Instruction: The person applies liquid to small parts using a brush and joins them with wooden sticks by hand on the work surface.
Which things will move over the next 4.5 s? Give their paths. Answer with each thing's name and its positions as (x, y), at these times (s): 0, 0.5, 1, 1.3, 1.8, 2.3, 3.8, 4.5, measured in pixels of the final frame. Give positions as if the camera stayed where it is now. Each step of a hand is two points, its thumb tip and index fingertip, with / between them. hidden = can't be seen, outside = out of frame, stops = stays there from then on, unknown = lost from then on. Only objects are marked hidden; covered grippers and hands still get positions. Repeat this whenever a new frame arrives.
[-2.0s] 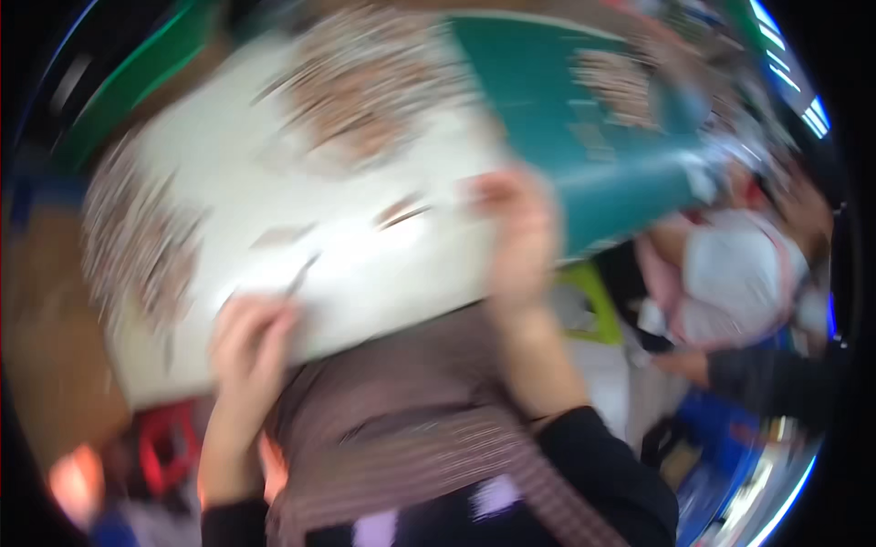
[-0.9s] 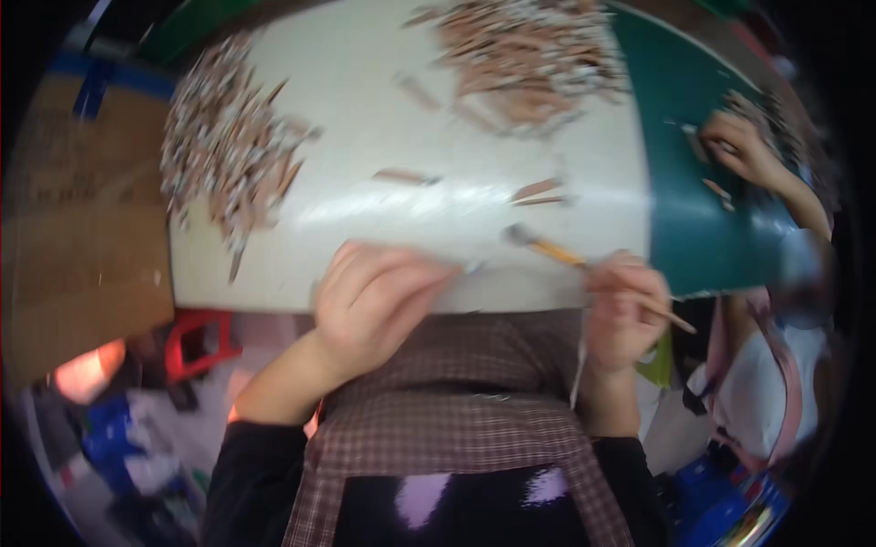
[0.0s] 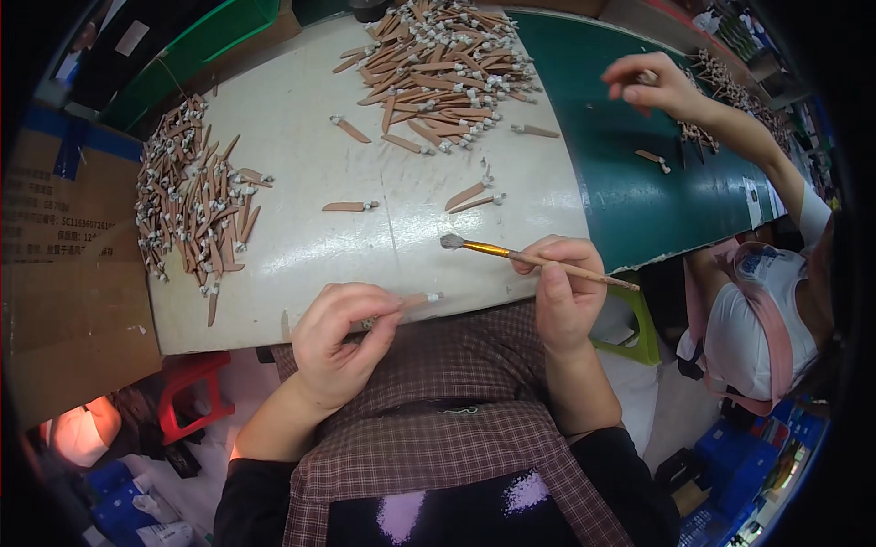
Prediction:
paintbrush with gold ferrule: (537, 261) (599, 240) (503, 369) (495, 371) (508, 362) (601, 233) (595, 208) (610, 207)
brown stick with white tip: (415, 301) (395, 298) (380, 323) (382, 328) (388, 307) (395, 259) (456, 238) (459, 210)
left hand: (389, 315)/(387, 308) (372, 310)/(369, 302) (359, 341)/(354, 337) (371, 353)/(362, 342) (374, 329)/(363, 315) (374, 272)/(372, 260) (445, 251)/(446, 231) (364, 247)/(361, 231)
right hand: (543, 265)/(542, 253) (624, 245)/(622, 229) (511, 389)/(530, 367) (494, 389)/(513, 368) (505, 375)/(522, 360) (618, 242)/(618, 226) (615, 220)/(598, 200) (629, 234)/(616, 205)

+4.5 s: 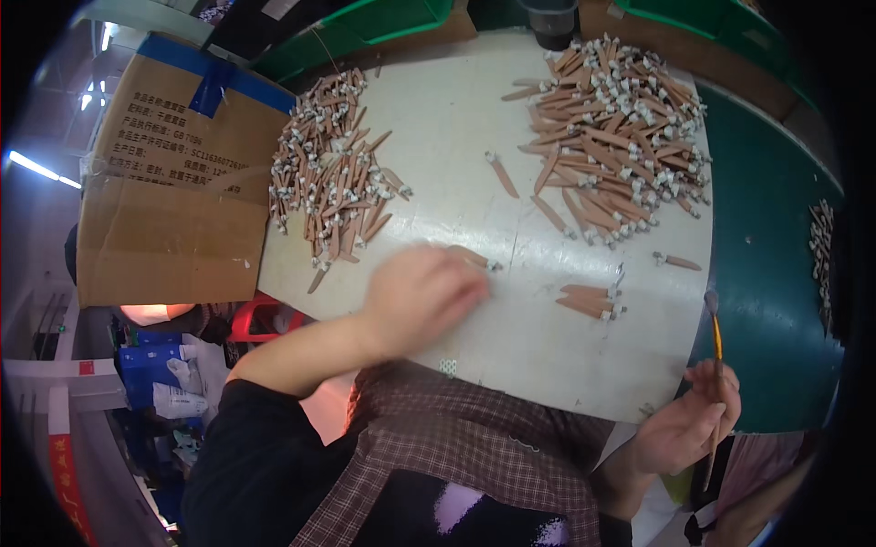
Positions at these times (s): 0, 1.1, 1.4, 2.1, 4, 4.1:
paintbrush with gold ferrule: (719, 376) (715, 381) (701, 395) (578, 466) (674, 438) (673, 437)
brown stick with white tip: (472, 257) (484, 371) (503, 357) (523, 379) (588, 310) (586, 310)
left hand: (480, 296)/(482, 282) (467, 358)/(485, 357) (478, 359)/(500, 341) (499, 389)/(515, 370) (568, 307)/(594, 262) (567, 310)/(593, 264)
right hand: (716, 413)/(725, 377) (720, 408)/(722, 374) (707, 415)/(711, 386) (569, 480)/(585, 472) (670, 459)/(683, 445) (668, 460)/(683, 445)

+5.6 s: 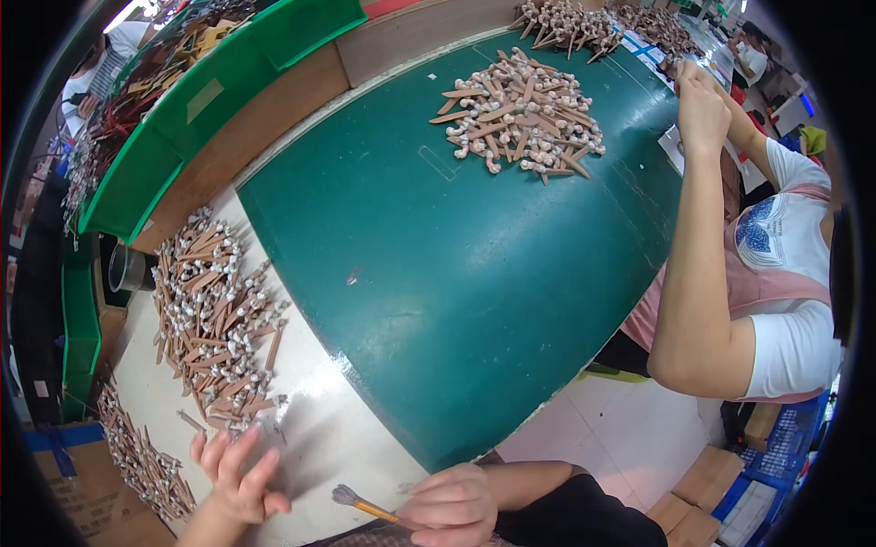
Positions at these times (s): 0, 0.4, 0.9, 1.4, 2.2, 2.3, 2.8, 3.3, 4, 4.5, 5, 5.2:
paintbrush with gold ferrule: (400, 521) (398, 508) (390, 470) (391, 463) (353, 480) (349, 488) (345, 488) (333, 479) (328, 479) (330, 491) (378, 458) (394, 429)
left hand: (289, 503)/(271, 447) (155, 408)/(142, 385) (150, 378)/(131, 345) (143, 530)/(132, 484) (246, 546)/(197, 517) outside/(198, 517) outside/(200, 521) (243, 546)/(198, 520) (238, 499)/(205, 478) (236, 497)/(208, 476) (239, 514)/(214, 482) (252, 515)/(223, 484)
right hand: (420, 521)/(416, 520) (399, 510)/(395, 513) (372, 470)/(370, 473) (358, 463)/(361, 464) (322, 475)/(318, 479) (319, 478)/(317, 485) (321, 481)/(318, 490) (323, 470)/(316, 481) (311, 471)/(308, 483) (320, 482)/(314, 494) (354, 465)/(340, 456) (368, 442)/(352, 433)

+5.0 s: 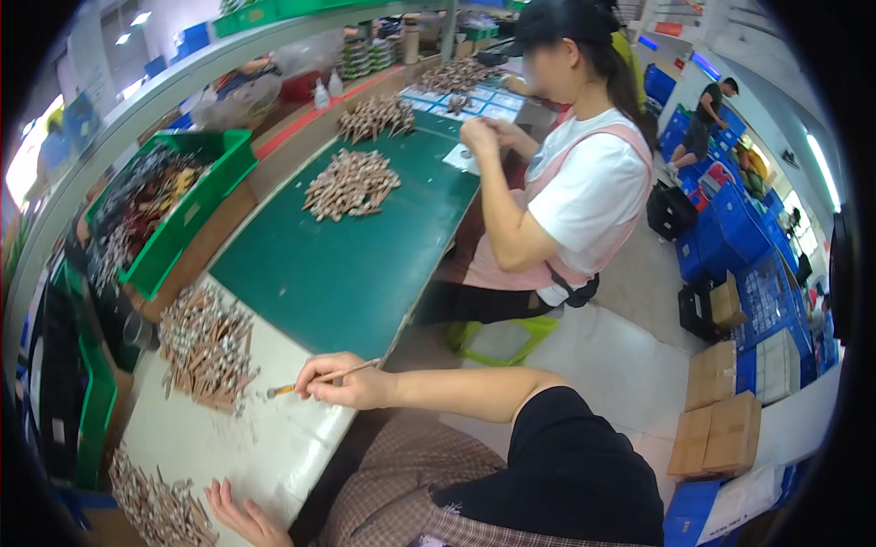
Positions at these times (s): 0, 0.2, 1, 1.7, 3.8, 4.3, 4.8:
paintbrush with gold ferrule: (323, 379) (328, 359) (334, 374) (313, 362) (325, 413) (324, 416) (318, 418)
left hand: (247, 502)/(223, 484) (257, 496)/(230, 480) (275, 500)/(228, 486) (269, 501)/(245, 484) (208, 515)/(180, 504) (209, 514)/(178, 503) (203, 523)/(176, 508)
right hand: (310, 387)/(300, 386) (315, 371)/(304, 372) (326, 382)/(313, 377) (331, 373)/(319, 370) (319, 414)/(303, 404) stops

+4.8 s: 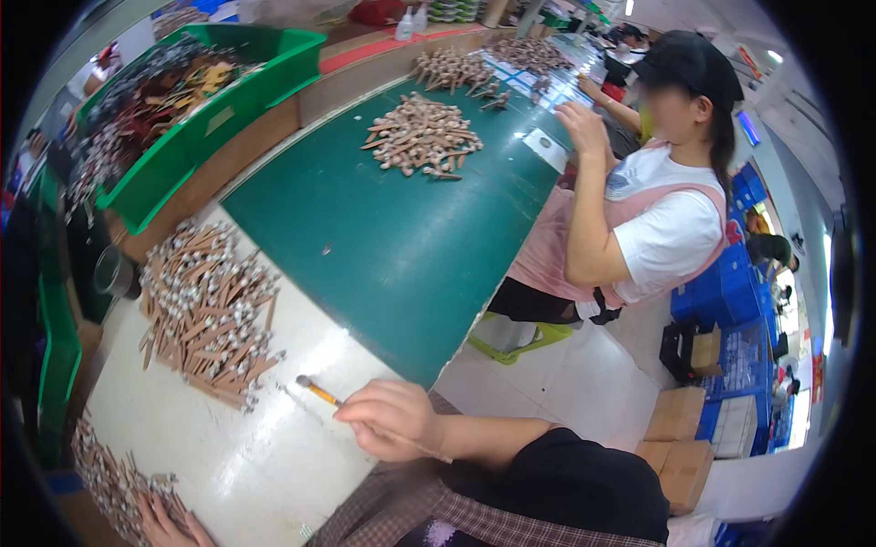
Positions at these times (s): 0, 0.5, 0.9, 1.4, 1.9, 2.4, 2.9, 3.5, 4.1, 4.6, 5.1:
paintbrush with gold ferrule: (370, 424) (403, 376) (409, 373) (403, 383) (369, 362) (104, 209) (118, 209) (119, 206) (113, 204) (117, 204) (119, 213)
brown stick with white tip: hidden hidden hidden hidden hidden hidden hidden (177, 457) (168, 463) (164, 459) (153, 453)
left hand: (183, 508)/(150, 488) (187, 518)/(161, 506) (173, 462)/(159, 442) (176, 460)/(168, 455) (197, 439)/(173, 425) (192, 461)/(177, 457) (190, 461)/(182, 460) (180, 462)/(172, 463) (173, 461)/(164, 456) (173, 461)/(168, 453) (157, 459)/(145, 442)
right hand: (363, 415)/(352, 407) (393, 372)/(378, 368) (389, 372)/(375, 365) (389, 380)/(381, 369) (360, 360)/(352, 350) (100, 215)/(100, 198) (117, 224)/(117, 204) (114, 218)/(122, 198) (119, 220)/(115, 209) (121, 219)/(118, 204) (112, 229)/(120, 211)

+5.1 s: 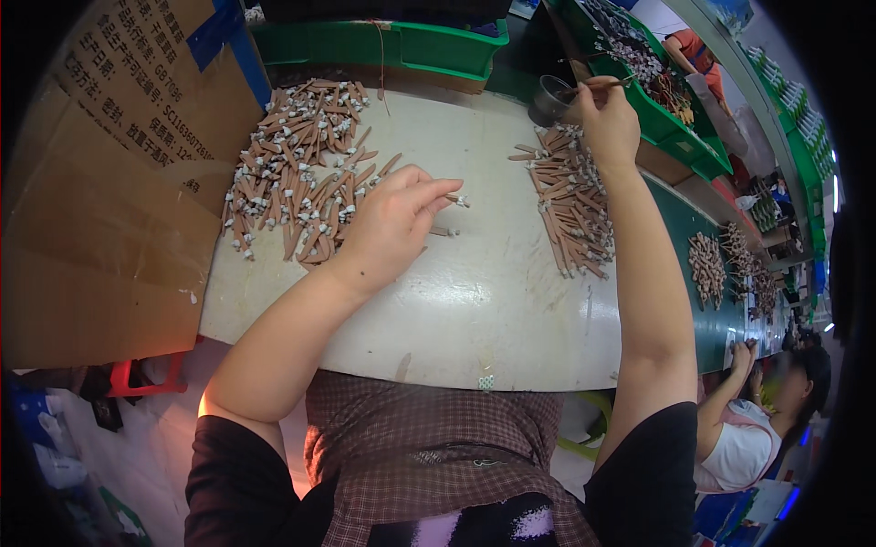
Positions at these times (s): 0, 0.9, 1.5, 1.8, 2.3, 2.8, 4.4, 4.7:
paintbrush with gold ferrule: (597, 88) (605, 415) (595, 417) (596, 422) (606, 407) (625, 400) (603, 421) (602, 425)
brown stick with white tip: (449, 198) (527, 374) (526, 385) (525, 381) (530, 375) (555, 277) (578, 286) (578, 286)
brown stick with white tip: (441, 231) (441, 231) (441, 231) (441, 231) (441, 231) (441, 231) (549, 381) (545, 379)
left hand: (445, 206)/(455, 185) (496, 391)/(513, 371) (499, 398)/(518, 378) (498, 396)/(510, 376) (506, 385)/(516, 370) (542, 273)/(541, 260) (505, 391)/(533, 389) (505, 389)/(530, 384)
right hand: (584, 85)/(592, 85) (612, 427)/(622, 408) (590, 430)/(609, 417) (590, 432)/(609, 420) (609, 416)/(620, 402) (631, 406)/(637, 395) (596, 434)/(621, 419) (590, 436)/(617, 424)

